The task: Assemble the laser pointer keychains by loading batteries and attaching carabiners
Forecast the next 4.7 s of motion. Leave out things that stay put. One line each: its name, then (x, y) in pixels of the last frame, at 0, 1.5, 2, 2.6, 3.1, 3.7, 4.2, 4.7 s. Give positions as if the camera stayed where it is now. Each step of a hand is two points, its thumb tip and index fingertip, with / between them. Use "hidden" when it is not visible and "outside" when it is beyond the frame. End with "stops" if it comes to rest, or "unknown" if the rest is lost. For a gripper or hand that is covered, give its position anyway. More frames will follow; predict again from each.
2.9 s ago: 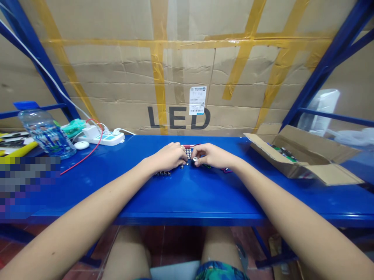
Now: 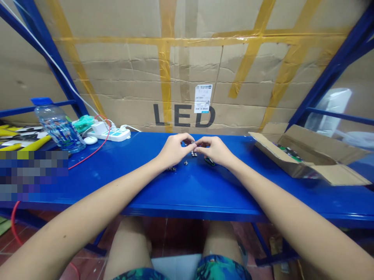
silver end cap: (186, 163) (195, 143) (195, 145) (196, 148) (196, 149) (197, 148) stops
left hand: (195, 144)/(194, 145) (196, 145)/(195, 147) (194, 147)/(193, 153) (195, 148)/(193, 153) (193, 147)/(192, 155) (195, 150)/(196, 151) (193, 151)/(194, 153) (195, 150)/(197, 152)
right hand: (194, 149)/(195, 149) (197, 141)/(198, 142) (197, 146)/(198, 148) (198, 149)/(200, 151) stops

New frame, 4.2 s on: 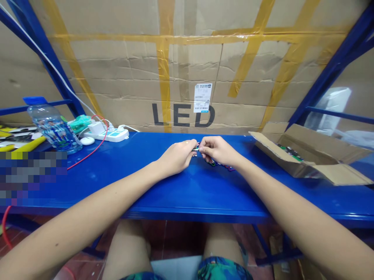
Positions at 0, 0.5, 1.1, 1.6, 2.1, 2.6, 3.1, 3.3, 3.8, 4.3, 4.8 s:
green laser pointer: (196, 149) (196, 148) (196, 147) (188, 138) (192, 145) (188, 145) (189, 144) (188, 143) (186, 143) (191, 142) (194, 146)
dark green carabiner: (211, 163) (211, 163) (211, 163) (208, 157) (202, 148) (198, 146) (201, 144) (205, 142) hidden hidden hidden
silver end cap: (199, 149) (199, 148) (199, 147) (192, 138) (198, 145) (193, 144) (195, 144) (194, 143) hidden hidden hidden
left hand: (194, 152)/(194, 154) (195, 150)/(197, 152) (194, 151)/(196, 150) (188, 140)/(190, 141) (197, 151)/(200, 145) (194, 147)/(188, 151) (196, 148)/(190, 150) (194, 143)/(194, 142) (192, 143)/(192, 144) (192, 142)/(193, 141) (185, 122)/(197, 131)
right hand: (197, 150)/(203, 151) (199, 149)/(202, 151) (194, 148)/(201, 150) (208, 165)/(211, 165) (198, 146)/(204, 149) (196, 142)/(201, 148) (200, 144)/(200, 149) (202, 140)/(201, 145) (199, 141)/(199, 147) (198, 144)/(195, 147) (200, 148)/(202, 155)

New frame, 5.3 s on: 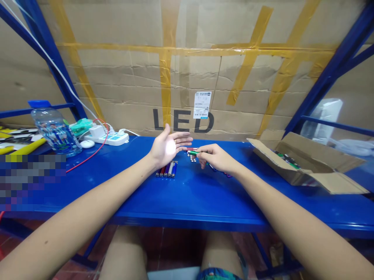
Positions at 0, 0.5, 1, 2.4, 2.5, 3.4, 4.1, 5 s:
left hand: (173, 122)/(192, 134) (171, 122)/(192, 136) (170, 123)/(191, 136) (172, 123)/(192, 137) (172, 124)/(192, 137) (175, 125)/(193, 139) (198, 151)/(197, 149) (188, 150)/(188, 150)
right hand: (198, 155)/(201, 164) (198, 156)/(199, 163) (197, 157)/(199, 163) (198, 156)/(199, 161) (197, 156)/(198, 162) (196, 156)/(197, 162) (195, 147)/(201, 156) (200, 155)/(198, 154)

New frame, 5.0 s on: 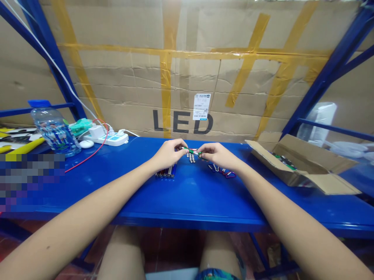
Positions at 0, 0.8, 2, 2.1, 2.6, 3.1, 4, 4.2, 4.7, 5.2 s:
green laser pointer: (192, 151) (193, 137) (190, 148) stops
blue laser pointer: (174, 171) (174, 171) (174, 171) (174, 171) (174, 171) (174, 171) (196, 157) (211, 152) (206, 155) (206, 156)
dark green carabiner: (202, 155) (203, 138) (199, 149) (199, 149) (199, 149) (199, 147) (199, 147) (199, 147) hidden hidden
left hand: (188, 151)/(188, 151) (186, 138)/(189, 137) (186, 147)/(189, 147) (186, 147)/(189, 147) (187, 144)/(190, 145) (174, 157)/(176, 160) (179, 160)/(177, 162) (185, 152)/(184, 155) (187, 158)/(194, 162) (185, 162)/(191, 167)
right hand: (200, 156)/(197, 155) (199, 139)/(198, 140) (198, 146)/(193, 148) (198, 146)/(193, 148) (198, 143)/(193, 146) (179, 167)/(174, 172) (198, 161)/(194, 156) (209, 151)/(207, 151) (206, 152)/(204, 152) (205, 153)/(204, 153)

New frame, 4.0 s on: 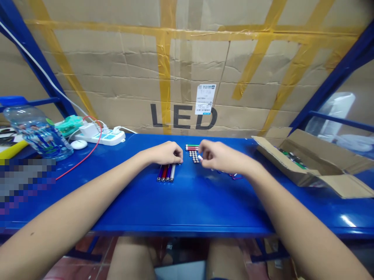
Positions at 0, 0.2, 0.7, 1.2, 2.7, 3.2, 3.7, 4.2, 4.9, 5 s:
blue laser pointer: (200, 158) (217, 152) (211, 155) (211, 156) (201, 162) (202, 164) (202, 165) (201, 163) stops
left hand: (181, 161)/(180, 163) (188, 152)/(187, 156) (190, 159)/(197, 162) (189, 164)/(195, 168) (200, 157)/(202, 157) (200, 161)/(204, 163) (192, 167)/(194, 169) (200, 158)/(200, 157) (194, 166)/(196, 167) (194, 168)/(196, 171)
right hand: (203, 164)/(199, 157) (215, 151)/(212, 151) (211, 153)/(209, 152) (211, 154)/(209, 154) (206, 166)/(202, 163) stops

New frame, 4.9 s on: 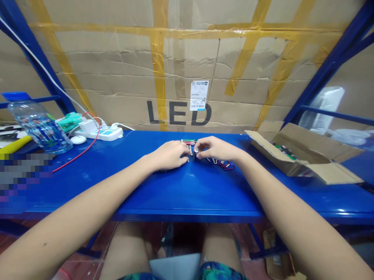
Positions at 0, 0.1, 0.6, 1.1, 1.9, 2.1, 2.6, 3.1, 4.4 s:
blue laser pointer: (195, 153) (195, 153) (194, 153) (189, 150) (178, 139) (187, 141) (185, 143) (188, 144) (189, 144)
silver end cap: hidden hidden hidden hidden (194, 135) (192, 137) (192, 142) stops
left hand: (187, 158)/(189, 159) (187, 160)/(190, 163) (193, 148)/(195, 148) (191, 144)/(190, 145) (184, 132)/(185, 132) (189, 140)/(190, 142) (190, 144)/(190, 144) stops
right hand: (198, 157)/(196, 154) (198, 157)/(196, 154) (197, 157)/(196, 154) (189, 148)/(189, 149) (194, 135)/(195, 136) (194, 136)/(195, 137) (193, 141)/(195, 144) stops

